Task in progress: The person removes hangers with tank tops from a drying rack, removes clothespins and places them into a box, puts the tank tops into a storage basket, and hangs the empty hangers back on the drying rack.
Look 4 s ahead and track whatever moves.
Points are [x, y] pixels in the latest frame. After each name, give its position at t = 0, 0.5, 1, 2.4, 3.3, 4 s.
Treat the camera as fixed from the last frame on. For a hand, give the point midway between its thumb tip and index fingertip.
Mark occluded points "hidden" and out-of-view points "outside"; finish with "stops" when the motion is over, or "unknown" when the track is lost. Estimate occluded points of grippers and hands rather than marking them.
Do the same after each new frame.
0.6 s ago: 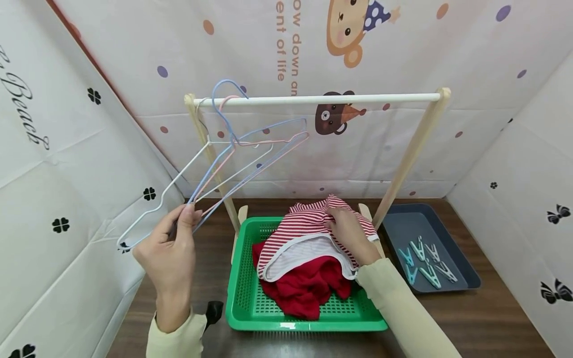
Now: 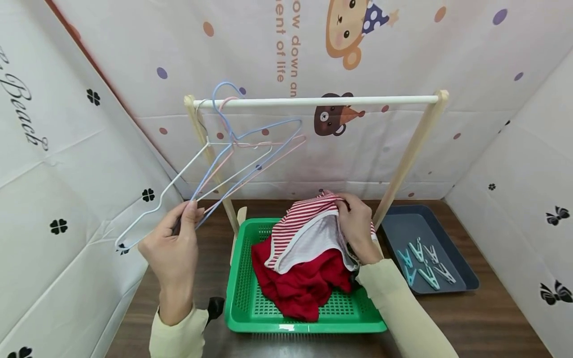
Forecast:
red and white striped tank top: [312, 229] [311, 230] [313, 233] [300, 255] [304, 257] hidden
left hand: [192, 202] [201, 202] [205, 203] stops
right hand: [339, 198] [320, 225] [317, 211] [305, 282] [321, 217] unknown

